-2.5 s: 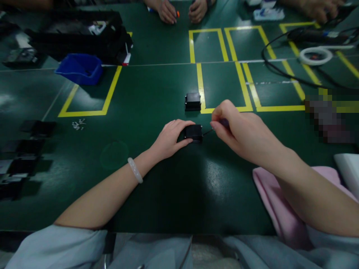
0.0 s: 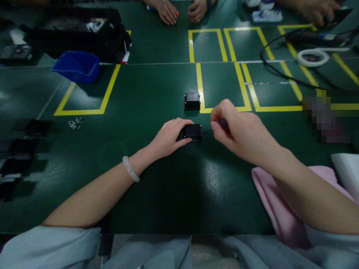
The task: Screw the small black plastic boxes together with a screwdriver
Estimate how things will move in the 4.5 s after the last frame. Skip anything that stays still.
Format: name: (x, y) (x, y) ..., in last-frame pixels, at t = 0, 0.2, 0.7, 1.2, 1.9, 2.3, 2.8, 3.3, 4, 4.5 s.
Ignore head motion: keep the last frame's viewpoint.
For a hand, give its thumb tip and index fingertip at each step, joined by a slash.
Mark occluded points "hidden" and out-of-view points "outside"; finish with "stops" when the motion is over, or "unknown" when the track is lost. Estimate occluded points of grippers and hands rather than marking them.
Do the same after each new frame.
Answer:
right hand: (213, 124)/(211, 121) (209, 125)/(213, 124) (205, 122)/(210, 122) (209, 121)/(210, 118) (209, 122)/(210, 119) (211, 123)/(210, 119) (210, 123)/(212, 121) (209, 124)/(211, 122) (210, 124)/(211, 122) (207, 126)/(212, 125)

